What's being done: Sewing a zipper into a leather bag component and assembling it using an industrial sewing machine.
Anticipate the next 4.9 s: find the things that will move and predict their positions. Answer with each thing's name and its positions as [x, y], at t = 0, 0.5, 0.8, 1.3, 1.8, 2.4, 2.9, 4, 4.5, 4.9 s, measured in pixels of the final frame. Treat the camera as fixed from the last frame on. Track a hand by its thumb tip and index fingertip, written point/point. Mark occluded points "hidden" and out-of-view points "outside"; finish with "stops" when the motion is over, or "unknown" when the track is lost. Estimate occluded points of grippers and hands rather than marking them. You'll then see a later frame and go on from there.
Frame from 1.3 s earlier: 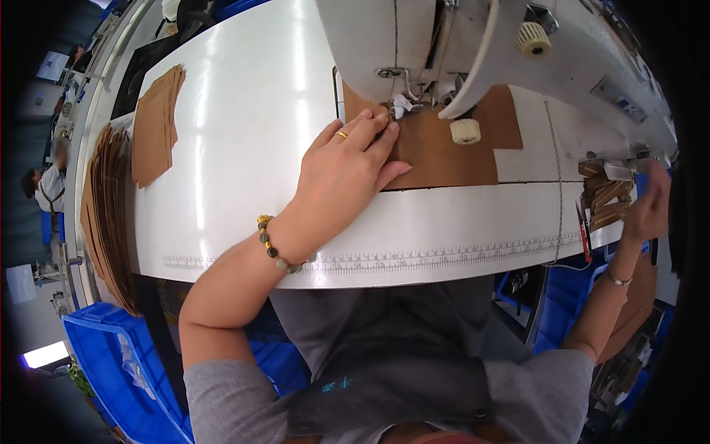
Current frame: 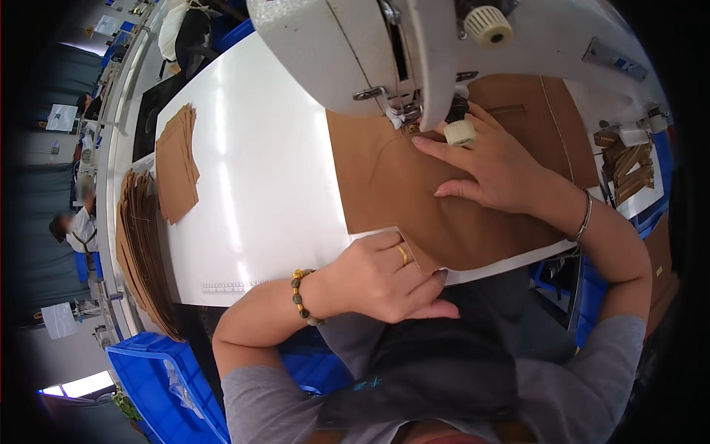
brown leather bag panel with zipper: [457, 178] [462, 176] [461, 177] [463, 175] [463, 171] [457, 167] [460, 164] [479, 145] [490, 144] [480, 143]
left hand: [443, 297]/[422, 271] [412, 207]/[390, 149] [415, 207]/[391, 149] [419, 205]/[389, 147] [418, 199]/[388, 142] [415, 195]/[386, 139] [413, 196]/[390, 140] [397, 168]/[399, 129] [410, 190]/[419, 144] [392, 192]/[387, 136]
right hand: [439, 192]/[423, 141] [428, 191]/[416, 144] [430, 192]/[418, 142] [431, 189]/[424, 145] [430, 184]/[424, 140] [431, 168]/[431, 133] [476, 79]/[463, 81] [319, 239]/[351, 86] [288, 211]/[366, 48] [295, 260]/[299, 184]

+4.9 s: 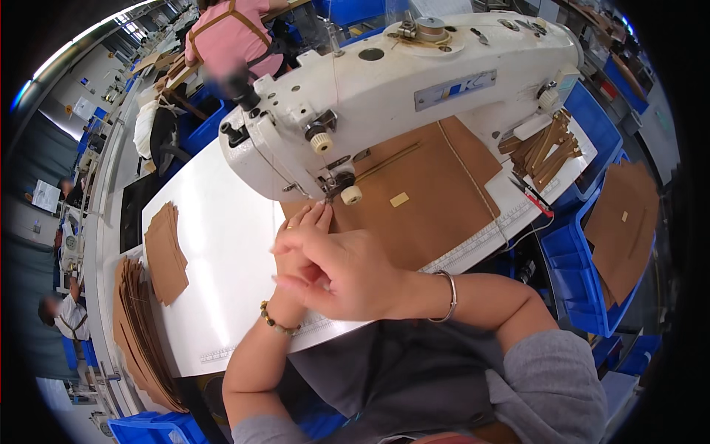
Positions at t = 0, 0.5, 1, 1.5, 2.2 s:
brown leather bag panel with zipper: [399, 193] [393, 198] [407, 267] [403, 276] [404, 278]
red and black thread snips: [532, 195] [532, 195] [558, 183] [401, 227] [374, 214]
left hand: [340, 249]/[329, 208] [355, 252]/[335, 218] [388, 337]/[369, 290] [399, 348]/[383, 311] [396, 337]/[384, 312]
right hand: [272, 297]/[266, 243] [442, 224]/[442, 209] [562, 184]/[560, 172] [412, 233]/[399, 218] [392, 215]/[375, 207]

